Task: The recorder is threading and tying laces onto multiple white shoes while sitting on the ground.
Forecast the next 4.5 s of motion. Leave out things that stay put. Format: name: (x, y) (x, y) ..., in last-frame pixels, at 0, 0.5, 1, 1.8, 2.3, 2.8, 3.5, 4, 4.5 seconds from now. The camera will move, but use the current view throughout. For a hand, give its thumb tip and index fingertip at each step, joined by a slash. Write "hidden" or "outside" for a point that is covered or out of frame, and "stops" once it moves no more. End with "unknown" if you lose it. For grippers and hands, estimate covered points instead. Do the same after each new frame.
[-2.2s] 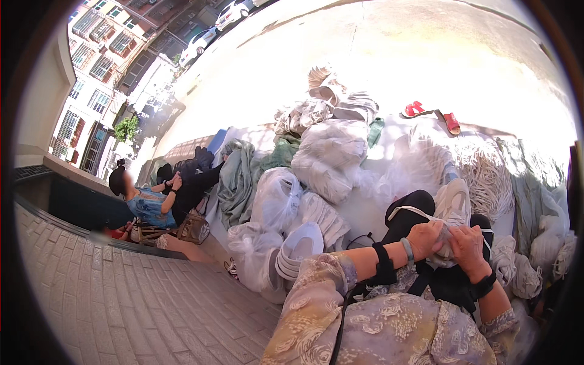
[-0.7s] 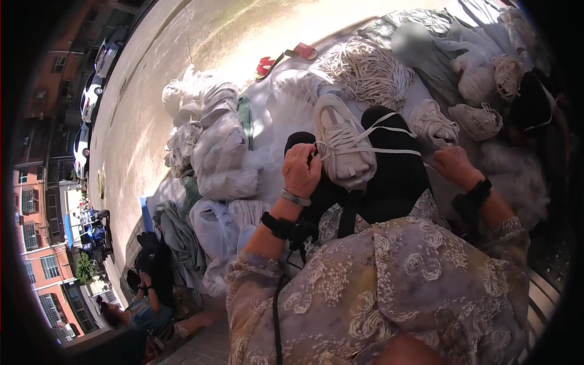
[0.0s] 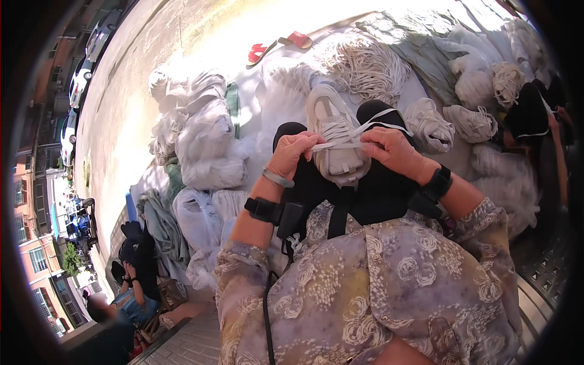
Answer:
white shoelace: (339, 140) (344, 141) (350, 133) (345, 135) (330, 141) (338, 141) (336, 145) (346, 140) (337, 135)
left hand: (312, 140)/(318, 147) (324, 152)/(324, 142) (346, 144)/(345, 139) (331, 152)/(329, 147) (246, 209)/(238, 202) (308, 171)/(307, 168) (241, 202)/(238, 199) (216, 205)/(217, 210) (325, 150)/(328, 155)
right hand: (366, 149)/(366, 141) (420, 162)/(425, 164) (353, 154)/(359, 136) (358, 153)/(354, 137) (356, 155)/(354, 135) (356, 160)/(365, 131) (425, 138)/(425, 134) (499, 124)/(498, 127) (361, 122)/(362, 129)

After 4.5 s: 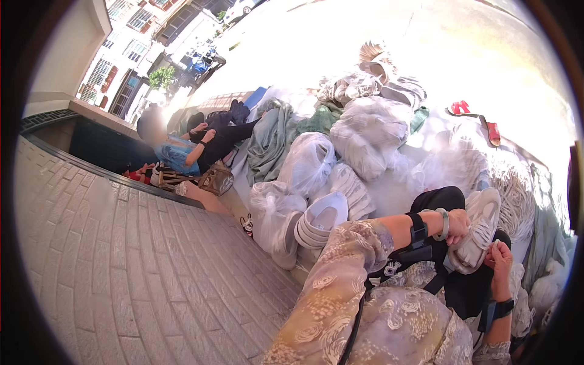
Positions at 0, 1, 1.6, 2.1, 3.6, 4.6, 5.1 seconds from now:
white sneaker upper with laces: (476, 230) (489, 239) (487, 235) (485, 235) (479, 224) (490, 233) (483, 229)
white shoelace: (478, 235) (482, 236) (481, 234) (481, 235) (474, 219) (466, 226) (468, 208)
left hand: (462, 234)/(459, 238) (468, 227)/(465, 232) (466, 225)/(463, 228) (463, 227)/(459, 228) (471, 234)/(470, 233) (371, 166)/(360, 155) (401, 141)/(388, 133)
right hand: (497, 244)/(492, 249) (490, 252)/(491, 254) (487, 250)/(489, 248) (482, 259)/(487, 265) (474, 238)/(477, 237) (468, 257)/(475, 257) (459, 244)/(462, 241)

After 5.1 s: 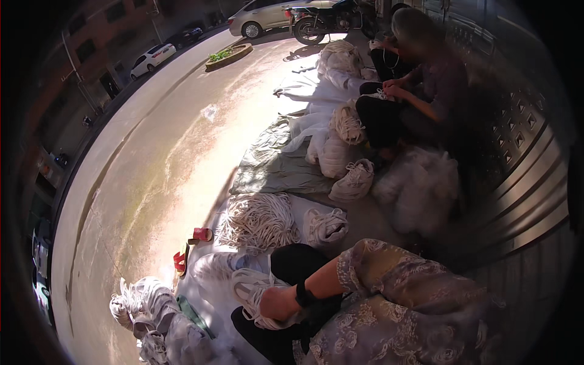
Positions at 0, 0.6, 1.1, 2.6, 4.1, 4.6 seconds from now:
white shoelace: (253, 292) (251, 290) (256, 292) (252, 287) (270, 298) (268, 299)
left hand: (201, 345)/(195, 351) (207, 329)/(202, 334) outside (184, 326)/(179, 325) (277, 317)/(265, 316) (260, 310)/(244, 312)
right hand: (278, 314)/(276, 309) (273, 311)/(268, 307) (271, 311)/(267, 307) (270, 312)/(266, 308) (357, 249)/(357, 250) (313, 277)/(312, 269)

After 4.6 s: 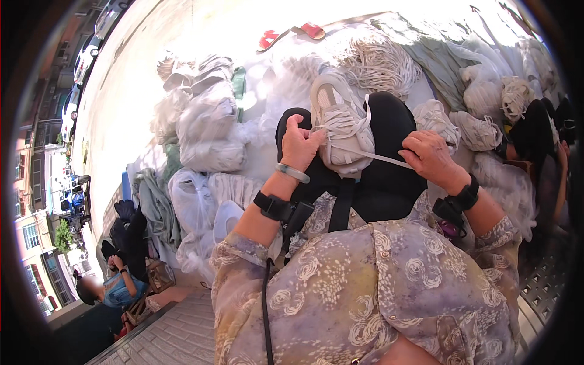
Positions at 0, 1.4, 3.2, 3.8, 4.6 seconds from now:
white sneaker upper with laces: (341, 126) (353, 116) (341, 126) stops
left hand: (322, 132)/(303, 120) (374, 134)/(371, 125) (314, 145)/(314, 140) (325, 137)/(326, 138) (273, 153)/(273, 149)
right hand: (404, 156)/(412, 149) (380, 134)/(376, 128) (371, 149)/(377, 147) (410, 157)/(412, 158) (432, 151)/(428, 151)

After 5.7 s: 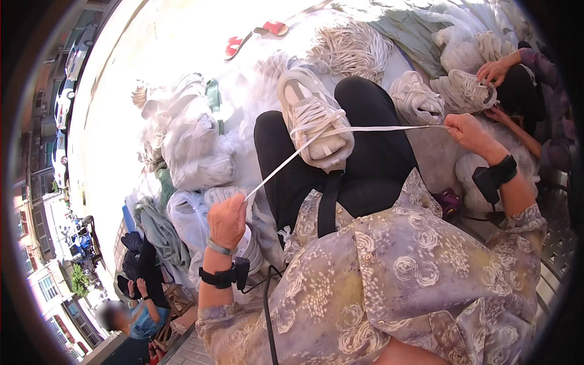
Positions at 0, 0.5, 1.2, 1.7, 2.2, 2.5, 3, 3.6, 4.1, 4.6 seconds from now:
white sneaker upper with laces: (315, 120) (315, 120) (312, 115) (312, 116) (316, 120) (314, 113) (319, 109) (318, 107) (323, 114) (313, 111)
white shoelace: (318, 125) (320, 124) (320, 119) (319, 119) (317, 120) (313, 118) (316, 113) (315, 112) (319, 120) (314, 115)
left hand: (247, 204)/(244, 199) (273, 196)/(274, 210) (336, 149)/(330, 126) (333, 152)/(331, 131) (256, 138)/(261, 135) (293, 138)/(292, 141) (297, 132)/(296, 133) (303, 132)/(298, 129) (281, 133)/(283, 134) (331, 135)/(329, 127)
right hand: (448, 129)/(450, 131) (376, 147)/(379, 154) (347, 116)/(345, 118) (342, 122)/(344, 122) (338, 137)/(346, 139) (325, 152)/(326, 157) (323, 144)/(323, 150) (318, 142)/(318, 146) (380, 156)/(387, 158) (343, 130)/(348, 118)

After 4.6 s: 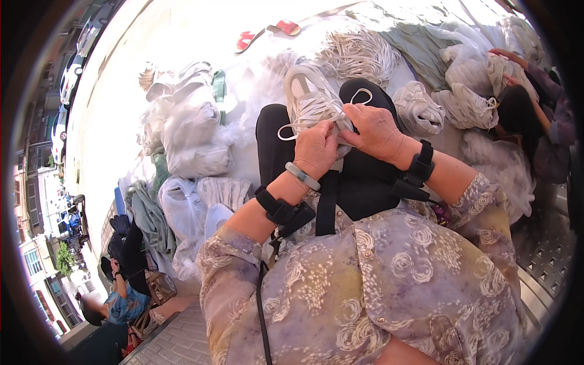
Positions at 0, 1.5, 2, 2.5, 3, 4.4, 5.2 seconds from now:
white sneaker upper with laces: (317, 109) (323, 115) (323, 111) (356, 81) (362, 84) (404, 77) (320, 110)
white shoelace: (318, 111) (328, 123) (329, 117) (369, 76) (382, 78) (425, 59) (340, 96)
stack of unlaced white sneaker uppers: hidden hidden hidden (308, 107) (311, 103) (313, 114) (223, 102)
left hand: (333, 133)/(332, 125) (254, 174)/(257, 176) (250, 188)/(254, 190) (275, 149)/(275, 146) (314, 128)/(303, 115) (276, 135)/(274, 131) (209, 120)/(218, 119)
right hand: (345, 129)/(351, 117) (352, 134)/(353, 107) (353, 120)/(354, 102) (390, 86)/(382, 87) (399, 93)/(392, 94) (425, 95)/(418, 90) (368, 97)/(356, 88)

